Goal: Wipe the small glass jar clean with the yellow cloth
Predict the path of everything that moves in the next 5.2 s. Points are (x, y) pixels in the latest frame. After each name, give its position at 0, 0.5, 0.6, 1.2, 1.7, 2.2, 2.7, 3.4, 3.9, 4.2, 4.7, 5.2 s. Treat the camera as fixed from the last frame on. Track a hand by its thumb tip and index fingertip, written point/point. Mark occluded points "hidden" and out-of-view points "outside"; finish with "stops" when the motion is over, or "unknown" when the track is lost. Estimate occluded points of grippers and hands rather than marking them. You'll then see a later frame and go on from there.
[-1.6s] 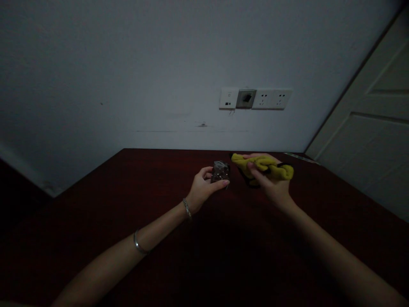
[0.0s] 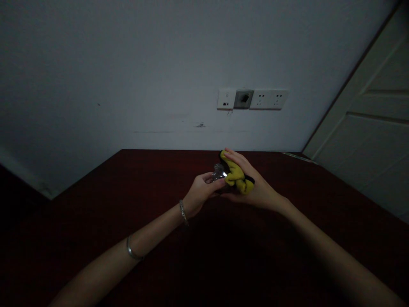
small clear glass jar: (220, 177) (231, 170) (230, 168) (223, 177) (220, 177) (222, 179) (219, 176) (220, 178) (218, 176) (218, 175) (221, 179) (221, 183)
yellow cloth with black trim: (236, 175) (249, 162) (252, 159) (243, 169) (244, 171) (246, 165) (249, 182) (242, 183) (239, 181) (235, 179) (244, 180) (245, 182)
left hand: (228, 180)/(226, 177) (232, 190)/(227, 175) (234, 197)/(218, 164) (230, 200)/(219, 159) (227, 198)/(214, 161) (229, 203)/(217, 163) (227, 194)/(216, 163) (228, 199)/(215, 164) (227, 195)/(213, 164) (228, 195)/(213, 162) (229, 203)/(217, 165) (228, 210)/(219, 165)
right hand: (224, 195)/(225, 154) (232, 176)/(236, 146) (235, 168)/(237, 146) (228, 173)/(226, 158) (233, 163)/(225, 158) (237, 159)/(233, 157) (231, 188)/(226, 173) (229, 192)/(226, 160) (248, 166)/(224, 163) (225, 185)/(227, 148) (245, 182)/(225, 161) (245, 177)/(227, 158)

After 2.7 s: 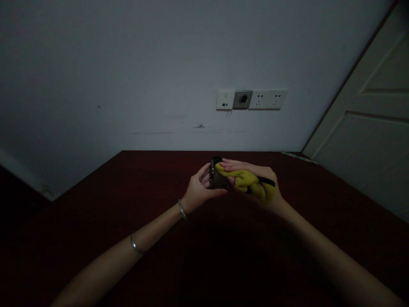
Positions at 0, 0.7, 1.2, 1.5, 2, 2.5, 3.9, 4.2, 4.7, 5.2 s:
yellow cloth with black trim: (247, 181) (240, 182) (237, 180) (234, 178) (242, 179) (243, 181) (228, 179) (229, 183) (237, 179) (236, 184)
left hand: (226, 193)/(215, 163) (227, 198)/(214, 164) (226, 194)/(213, 164) (227, 194)/(212, 162) (228, 202)/(216, 164) (228, 209)/(218, 165) (227, 199)/(217, 165) (222, 192)/(210, 162) (227, 201)/(216, 164) (226, 194)/(217, 167)
right hand: (230, 187)/(225, 172) (228, 191)/(224, 159) (245, 165)/(222, 163) (224, 184)/(226, 148) (244, 181)/(223, 160) (244, 176)/(225, 158) (238, 187)/(216, 173) (239, 189)/(215, 176) (229, 174)/(220, 156) (231, 176)/(219, 167)

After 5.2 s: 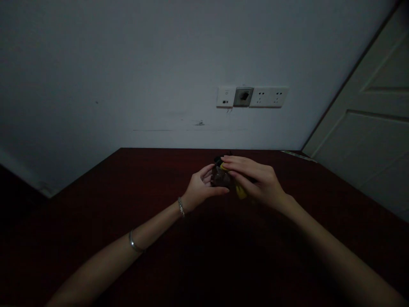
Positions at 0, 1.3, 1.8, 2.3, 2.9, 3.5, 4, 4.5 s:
small clear glass jar: (220, 177) (219, 174) (216, 168) (219, 171) (222, 174) (219, 173) (218, 174) (216, 166)
yellow cloth with black trim: (238, 182) (240, 179) (243, 188) (255, 174) (244, 175) (253, 169) (254, 167) (229, 155)
left hand: (227, 192)/(218, 165) (227, 187)/(218, 167) (222, 177)/(220, 167) (214, 170)/(225, 167) (216, 169)/(228, 169) (206, 155)/(231, 170) (207, 154)/(229, 181) (208, 149)/(226, 164)
right hand: (233, 175)/(221, 166) (238, 170)/(224, 162) (237, 174)/(226, 169) (254, 151)/(250, 145) (242, 160)/(237, 149) (256, 146)/(254, 140) (261, 143)/(261, 137) (230, 174)/(220, 163)

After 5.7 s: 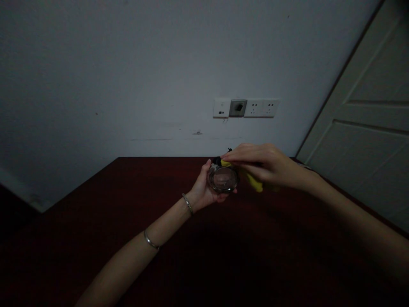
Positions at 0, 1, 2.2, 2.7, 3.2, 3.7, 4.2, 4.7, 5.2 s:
small clear glass jar: (222, 178) (211, 172) (210, 167) (212, 172) (215, 176) (214, 175) (218, 184) (223, 184) (223, 183)
yellow cloth with black trim: (246, 173) (237, 184) (228, 170) (226, 170) (224, 168) (226, 171) (223, 168) (226, 166) (226, 167)
left hand: (211, 159)/(233, 176) (197, 158)/(224, 173) (194, 156)/(219, 166) (198, 159)/(222, 170) (204, 162)/(226, 171) (205, 161)/(225, 167) (209, 162)/(227, 173) (214, 163)/(230, 180) (216, 166)/(226, 187)
right hand: (238, 165)/(219, 163) (238, 176)/(223, 165) (233, 193)/(222, 184) (234, 200)/(221, 193) (232, 199)/(220, 192) (231, 200)/(217, 195) (227, 198)/(218, 195) (240, 187)/(222, 186) (244, 181)/(223, 182)

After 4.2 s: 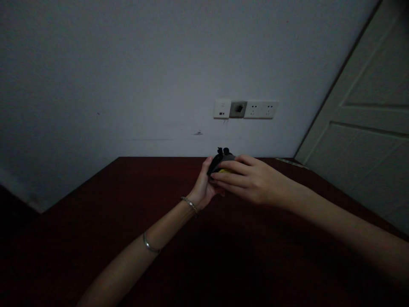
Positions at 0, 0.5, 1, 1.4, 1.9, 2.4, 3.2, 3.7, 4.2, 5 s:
small clear glass jar: (218, 177) (222, 177) (222, 177) (222, 177) (218, 173) (220, 176) (217, 170) (213, 167) (210, 165) (217, 165)
yellow cloth with black trim: (222, 161) (225, 159) (225, 161) (248, 180) (252, 181) (254, 182) (251, 179) (239, 163) (232, 162) (227, 161)
left hand: (210, 157)/(226, 168) (214, 159)/(228, 174) (216, 161)/(225, 180) (215, 163)/(225, 177) (201, 156)/(231, 175) (205, 158)/(236, 180) (200, 157)/(231, 172) (199, 155)/(226, 167) (197, 155)/(216, 167) (206, 156)/(224, 162)
right hand: (225, 186)/(218, 185) (237, 177)/(221, 177) (240, 173)/(222, 173) (243, 169)/(227, 169) (243, 167)/(232, 164) (246, 166)/(237, 162) (250, 174)/(237, 168) (245, 180)/(233, 175) (236, 185)/(225, 181) (224, 187)/(214, 184)

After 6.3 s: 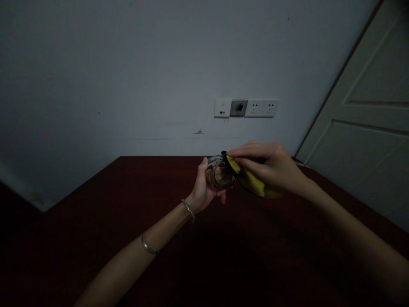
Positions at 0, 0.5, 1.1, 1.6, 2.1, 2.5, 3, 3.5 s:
small clear glass jar: (220, 173) (212, 167) (211, 164) (212, 170) (205, 166) (206, 166) (207, 164) (210, 167)
yellow cloth with black trim: (249, 177) (249, 160) (230, 160) (219, 152) (222, 153) (226, 155) (222, 167) (222, 164)
left hand: (206, 158)/(231, 174) (193, 154)/(227, 166) (199, 150)/(223, 167) (201, 153)/(226, 172) (191, 156)/(218, 167) (192, 153)/(219, 168) (193, 152)/(215, 161) (198, 155)/(219, 165)
right hand: (237, 159)/(226, 158) (250, 148)/(239, 145) (222, 170)/(210, 146) (236, 164)/(212, 159) (243, 163)/(214, 155) (237, 165)/(218, 161) (228, 185)/(212, 181) (220, 187)/(209, 184)

